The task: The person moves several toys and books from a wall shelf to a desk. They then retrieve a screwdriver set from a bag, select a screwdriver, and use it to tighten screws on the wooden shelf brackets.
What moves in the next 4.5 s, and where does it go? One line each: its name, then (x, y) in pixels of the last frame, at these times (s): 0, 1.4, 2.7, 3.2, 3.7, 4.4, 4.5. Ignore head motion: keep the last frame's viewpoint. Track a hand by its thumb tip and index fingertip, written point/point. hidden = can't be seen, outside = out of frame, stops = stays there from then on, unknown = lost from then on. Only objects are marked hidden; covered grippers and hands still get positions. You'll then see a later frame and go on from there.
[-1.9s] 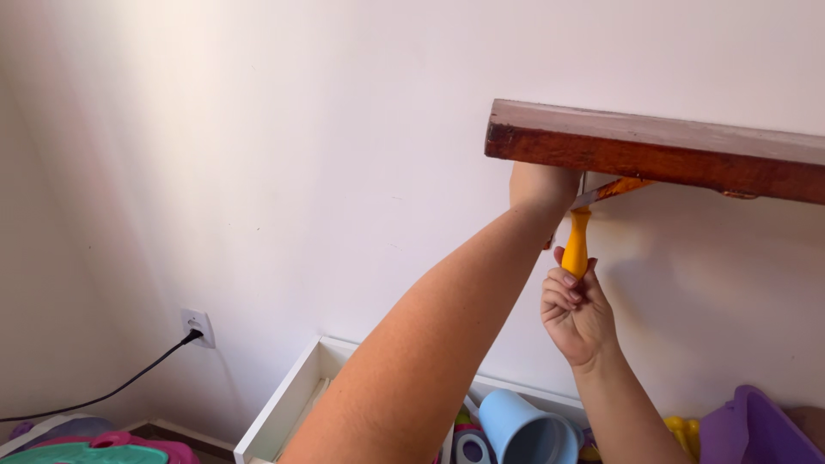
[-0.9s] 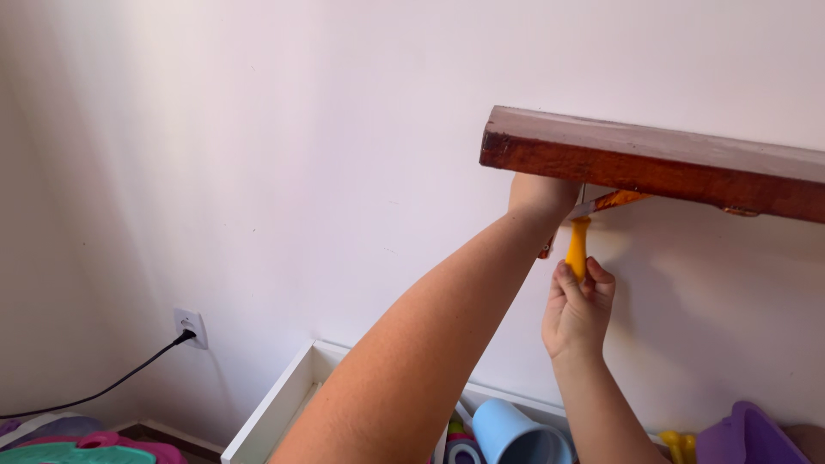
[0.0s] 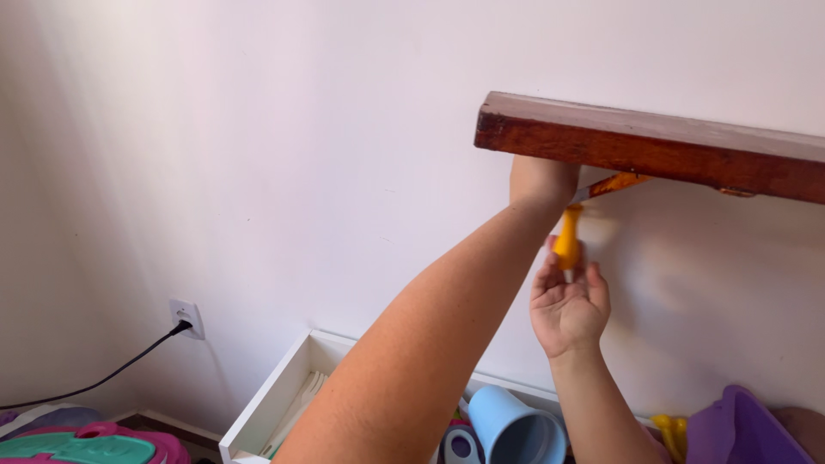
left hand: (573, 144)/(571, 149) (579, 150)/(573, 163) (568, 153)/(565, 165) (569, 152)/(568, 157) (561, 152)/(562, 161) (569, 156)/(570, 162) (568, 154)/(571, 164)
right hand: (588, 271)/(576, 253) (590, 247)/(590, 234) (554, 258)/(572, 245) (571, 267)/(559, 255) (571, 266)/(563, 247) (563, 255)/(587, 251) (566, 258)/(593, 246)

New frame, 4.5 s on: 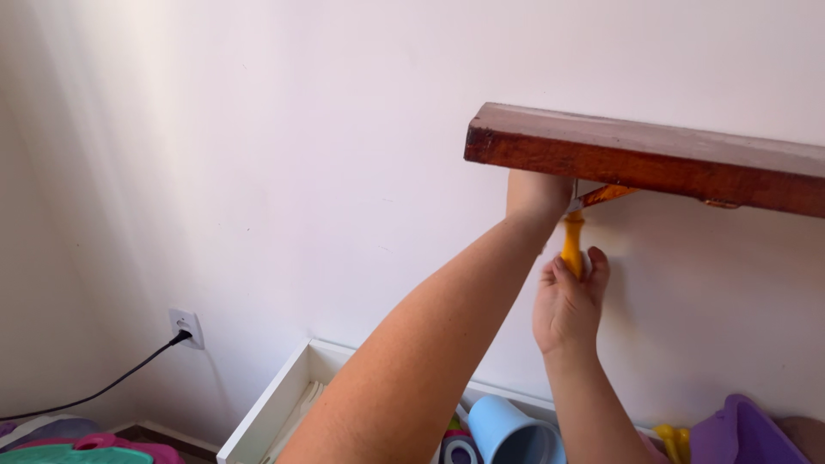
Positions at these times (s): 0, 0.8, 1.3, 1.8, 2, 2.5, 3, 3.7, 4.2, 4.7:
yellow-handled screwdriver: (572, 232) (565, 236) (566, 234) (563, 230) (562, 232) (565, 233) (564, 235) (557, 257) (576, 311) outside
left hand: (564, 157)/(567, 167) (574, 165)/(573, 169) (573, 164)/(574, 168) (566, 160)/(567, 162) (570, 152)/(570, 164) (568, 149)/(568, 163) (568, 167)/(569, 169) (550, 159)/(546, 169) (491, 248)/(500, 262) (678, 362)/(691, 376)
right hand: (564, 260)/(591, 248) (574, 253)/(568, 241) (558, 267)/(580, 255) (578, 260)/(567, 244) (573, 256)/(579, 245) (555, 252)/(570, 235) (551, 255)/(571, 241) (554, 278)/(554, 272) (571, 332)/(572, 324) outside

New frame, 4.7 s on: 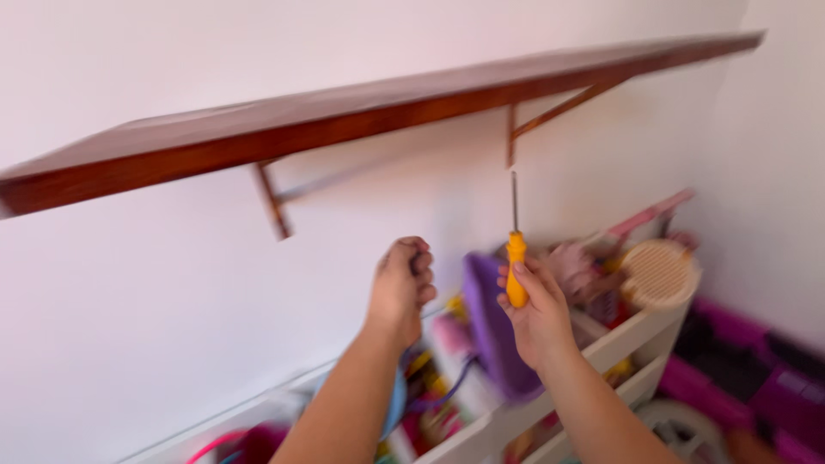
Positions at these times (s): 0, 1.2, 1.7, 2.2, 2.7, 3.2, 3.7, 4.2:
yellow-handled screwdriver: (517, 250) (629, 177) (636, 175) (639, 176) (638, 177) (635, 175) (651, 176) (641, 177)
left hand: (413, 251)/(422, 254) (651, 99)/(644, 103) (654, 102)/(649, 110) (661, 99)/(652, 106) (659, 101)/(650, 110) (660, 104)/(662, 116) (659, 102)/(664, 119) (664, 104)/(675, 120)
right hand: (523, 271)/(517, 261) (638, 204)/(631, 189) (648, 203)/(638, 188) (653, 201)/(642, 189) (651, 204)/(641, 191) (631, 203)/(643, 195) (666, 209)/(635, 203) (646, 218)/(617, 202)

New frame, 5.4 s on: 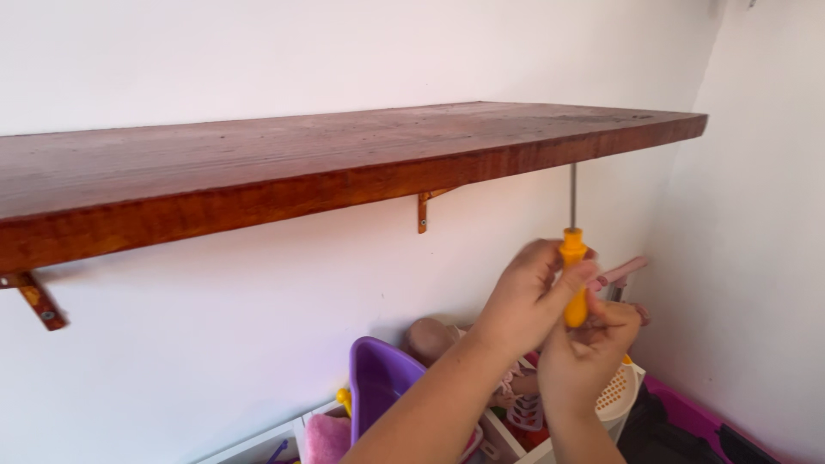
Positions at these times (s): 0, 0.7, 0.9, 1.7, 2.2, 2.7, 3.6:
yellow-handled screwdriver: (574, 249) (556, 246) (567, 244) (556, 247) (567, 247) (565, 250) (559, 254)
left hand: (582, 260)/(585, 259) (575, 252)/(574, 255) (581, 254)/(580, 246) (574, 263)/(542, 250) (575, 258)/(580, 259) (573, 258)/(579, 261) (591, 277)/(550, 262)
right hand: (555, 305)/(593, 305) (567, 308)/(548, 302) (580, 308)/(561, 293) (532, 317)/(566, 302) (544, 321)/(587, 299) (589, 307)/(551, 303) (522, 315)/(556, 278)

